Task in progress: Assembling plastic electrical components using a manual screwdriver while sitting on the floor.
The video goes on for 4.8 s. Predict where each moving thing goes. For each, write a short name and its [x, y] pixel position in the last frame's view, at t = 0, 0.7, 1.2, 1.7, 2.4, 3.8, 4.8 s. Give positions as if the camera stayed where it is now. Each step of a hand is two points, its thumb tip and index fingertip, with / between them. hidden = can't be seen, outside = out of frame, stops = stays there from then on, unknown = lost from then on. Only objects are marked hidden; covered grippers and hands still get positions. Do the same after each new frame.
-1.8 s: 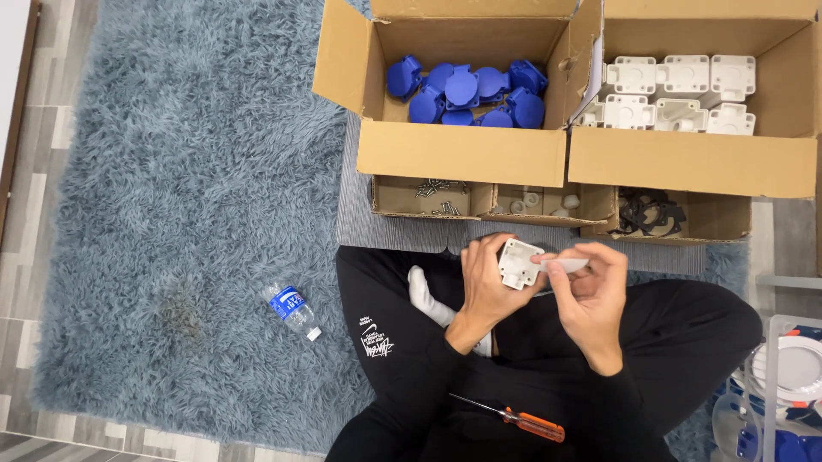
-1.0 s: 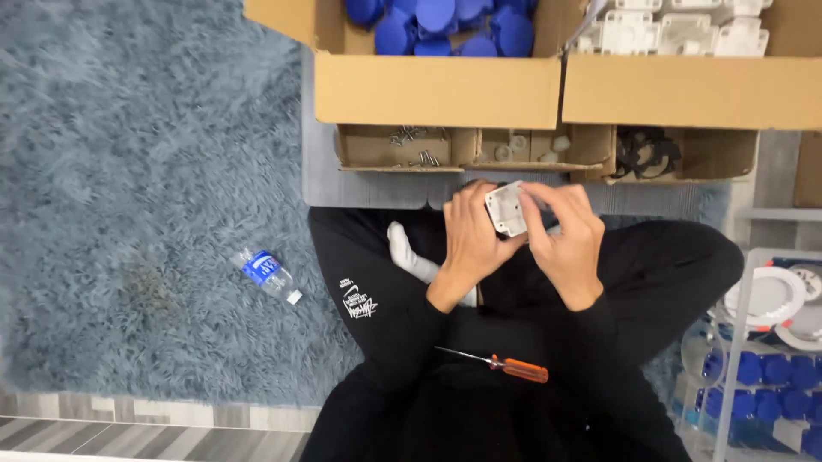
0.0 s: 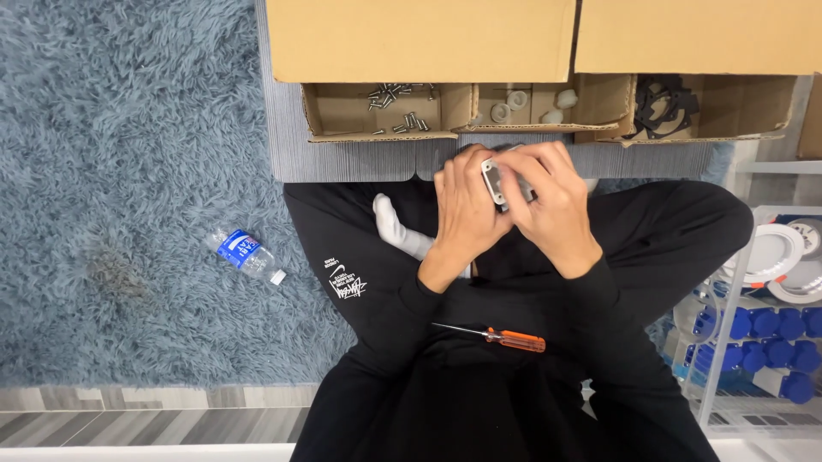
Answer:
right hand: [504, 161]/[494, 158] [501, 164]/[492, 161] [503, 165]/[494, 162] [500, 166]/[492, 165] [498, 167]/[488, 168] [558, 177]/[552, 171] [534, 168]/[537, 153]

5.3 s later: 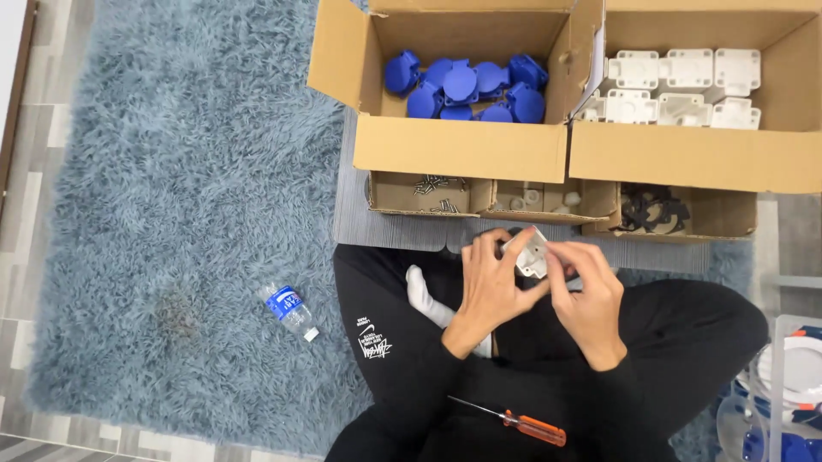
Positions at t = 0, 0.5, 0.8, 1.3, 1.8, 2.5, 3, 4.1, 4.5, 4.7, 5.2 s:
white square plastic housing: [533, 254] [537, 257] [536, 267] [550, 263] [545, 256] [544, 258] [545, 259] [517, 307] [522, 317] [580, 297] [820, 56]
left hand: [555, 277]/[535, 226] [544, 282]/[538, 230] [549, 280]/[541, 234] [547, 287]/[559, 229] [563, 285]/[540, 232] [562, 285]/[544, 233] [561, 286]/[544, 236] [525, 330]/[511, 276] [517, 332]/[523, 303] [504, 320]/[502, 277] [474, 308]/[475, 286]
right hand: [549, 254]/[546, 245] [561, 262]/[559, 254] [559, 263]/[558, 254] [566, 253]/[566, 245] [563, 244]/[560, 238] [553, 245]/[544, 242] [554, 247]/[546, 243] [558, 265]/[560, 251] [527, 313]/[523, 286] [574, 307]/[582, 268] [771, 89]/outside

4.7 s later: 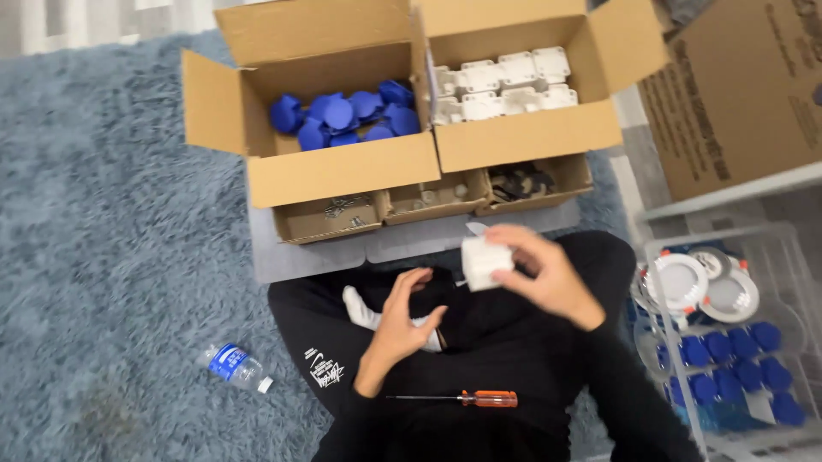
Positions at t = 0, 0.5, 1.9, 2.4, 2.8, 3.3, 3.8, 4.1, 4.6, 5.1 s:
white square plastic housing: [485, 262] [574, 45] hidden hidden [540, 50] stops
white socket with blue lid: hidden hidden [813, 411] [707, 361] [610, 315] [469, 250] [413, 257] stops
left hand: [443, 308]/[430, 270] [421, 310]/[417, 290] [438, 311]/[429, 288] [434, 307]/[425, 284] [429, 305]/[419, 279] [433, 270]/[427, 238] [407, 258]/[412, 238] [405, 255]/[408, 241] [414, 250]/[404, 246] [401, 260]/[402, 248]
right hand: [490, 275]/[487, 241] [568, 74]/[589, 15] [791, 402]/[814, 397] [775, 414]/[809, 401] unknown

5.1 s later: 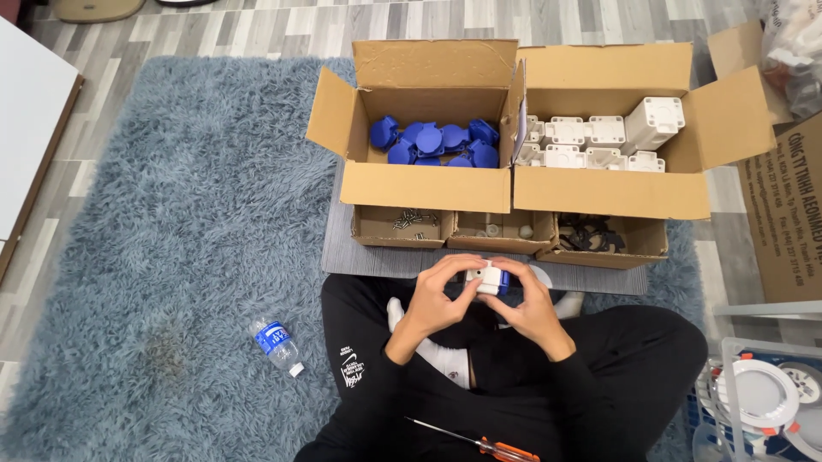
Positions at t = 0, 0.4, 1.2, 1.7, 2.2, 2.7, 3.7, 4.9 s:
left hand: [479, 278]/[484, 267] [490, 281]/[495, 271] [478, 278]/[494, 271] [497, 282]/[485, 263] [482, 273]/[494, 269] [482, 277]/[500, 268] [469, 256]/[472, 249] [528, 319]/[518, 317]

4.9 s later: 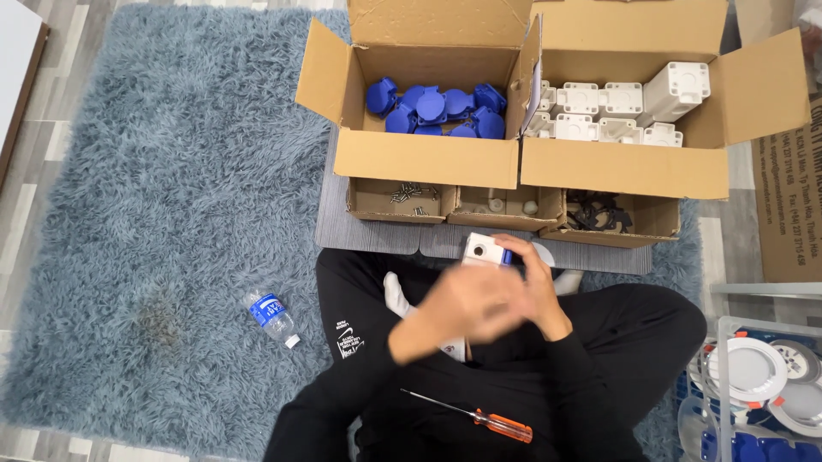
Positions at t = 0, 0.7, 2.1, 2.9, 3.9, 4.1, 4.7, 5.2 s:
orange-handled screwdriver: [487, 420] [487, 420] [610, 302] [605, 297] [600, 298] stops
left hand: [530, 300]/[520, 298] [453, 416]/[457, 413] [508, 271]/[506, 242] [508, 272]/[504, 242] [495, 272]/[500, 240] stops
right hand: [482, 279]/[497, 242] [524, 303]/[561, 271] [649, 309]/[657, 306] [629, 316]/[642, 303] [625, 297]/[625, 294] [622, 311]/[632, 295] [622, 308]/[637, 285] [626, 294]/[623, 288]

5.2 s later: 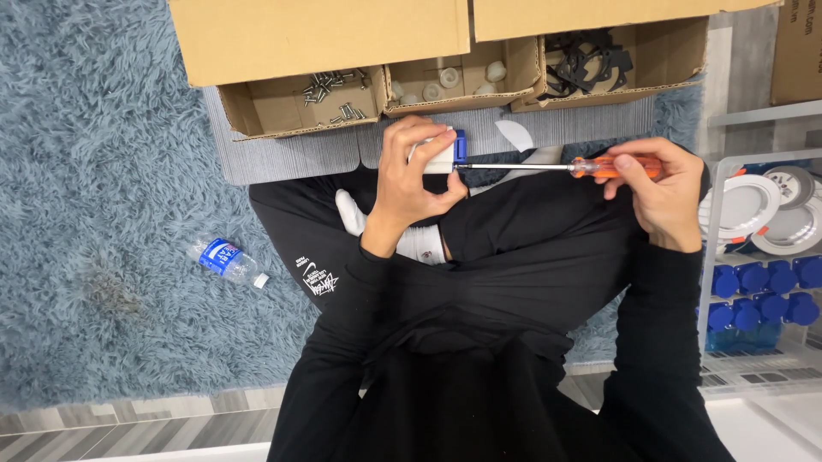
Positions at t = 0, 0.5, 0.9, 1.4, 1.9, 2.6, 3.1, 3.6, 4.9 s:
orange-handled screwdriver: [591, 167] [591, 171] [598, 163] [602, 162] [597, 161] [597, 161] [600, 160] [607, 161] [623, 157]
left hand: [454, 167]/[451, 132] [454, 166]/[451, 132] [454, 167]/[452, 133] [457, 169]/[454, 134] [452, 169]/[450, 134] [459, 166]/[451, 134] [463, 166]/[452, 134] [459, 166]/[465, 161] [465, 182]/[442, 122]
right hand: [620, 160]/[617, 152] [621, 152]/[610, 161] [614, 182]/[630, 156] [622, 179]/[638, 150] [622, 167]/[623, 156] [622, 169]/[621, 156] [621, 178]/[626, 164] [626, 181]/[632, 178] [665, 163]/[671, 148]

